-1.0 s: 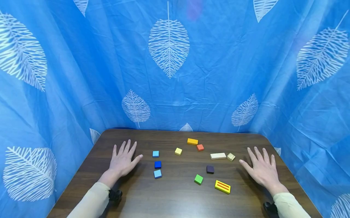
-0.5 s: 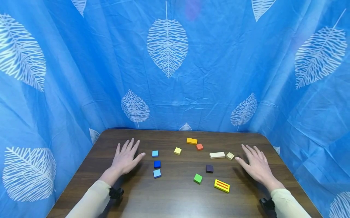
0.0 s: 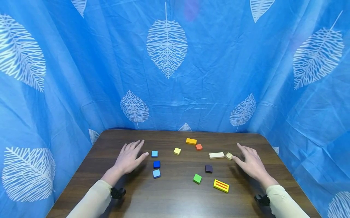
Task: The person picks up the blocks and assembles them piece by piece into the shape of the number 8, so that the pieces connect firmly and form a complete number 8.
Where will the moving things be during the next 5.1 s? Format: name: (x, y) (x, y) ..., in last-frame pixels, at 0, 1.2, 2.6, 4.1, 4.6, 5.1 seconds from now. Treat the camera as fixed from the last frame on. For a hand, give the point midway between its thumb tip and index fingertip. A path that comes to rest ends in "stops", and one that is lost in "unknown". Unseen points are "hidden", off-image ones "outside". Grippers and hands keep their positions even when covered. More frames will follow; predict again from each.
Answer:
long cream wooden block: (217, 155) (217, 155) (216, 155) (202, 156) (191, 162) (189, 163)
light blue square block: (155, 154) (155, 154) (155, 154) (154, 153) (155, 153) (166, 153)
left hand: (146, 147) (151, 154) (153, 154) (153, 154) (153, 153) (165, 154)
right hand: (237, 151) (224, 156) (223, 156) (209, 159) (198, 165) (196, 165)

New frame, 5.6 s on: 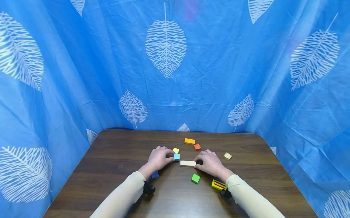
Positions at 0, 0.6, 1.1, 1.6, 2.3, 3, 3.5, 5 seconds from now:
left hand: (175, 158) (177, 159) (177, 160) (177, 160) (172, 157) (155, 158) (154, 164) (154, 166)

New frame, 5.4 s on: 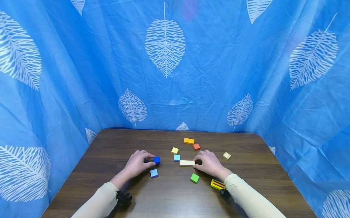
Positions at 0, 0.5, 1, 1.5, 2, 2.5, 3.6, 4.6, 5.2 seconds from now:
dark blue square block: (157, 160) (170, 165) (177, 170) stops
left hand: (156, 161) (169, 166) (176, 172) stops

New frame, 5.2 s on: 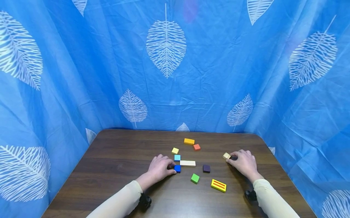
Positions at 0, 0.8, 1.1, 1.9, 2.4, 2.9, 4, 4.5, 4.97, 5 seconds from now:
small natural wood square block: (227, 156) (216, 155) (205, 156) (197, 157) stops
right hand: (231, 159) (220, 157) (209, 158) (200, 159) (200, 160) (200, 161) (200, 161) (205, 158) (208, 161) (209, 162)

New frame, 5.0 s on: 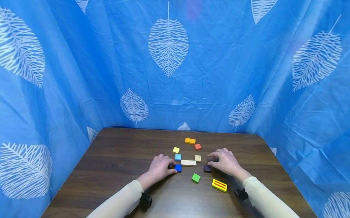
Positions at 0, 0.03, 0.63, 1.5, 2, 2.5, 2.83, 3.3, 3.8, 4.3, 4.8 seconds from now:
dark purple square block: (207, 168) (207, 168) (207, 168) (207, 168) (203, 168) (200, 169) stops
right hand: (210, 161) (210, 162) (211, 170) (211, 170) (207, 170) (203, 171) (203, 171) (203, 172) (202, 171) (203, 171) (200, 178)

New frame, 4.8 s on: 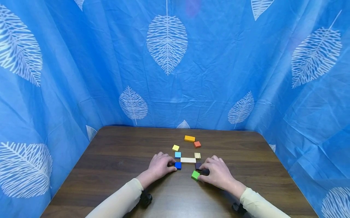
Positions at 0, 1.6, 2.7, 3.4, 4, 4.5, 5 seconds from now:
left hand: (177, 167) (177, 167) (177, 167) (177, 167) (176, 165) (163, 163) (155, 172)

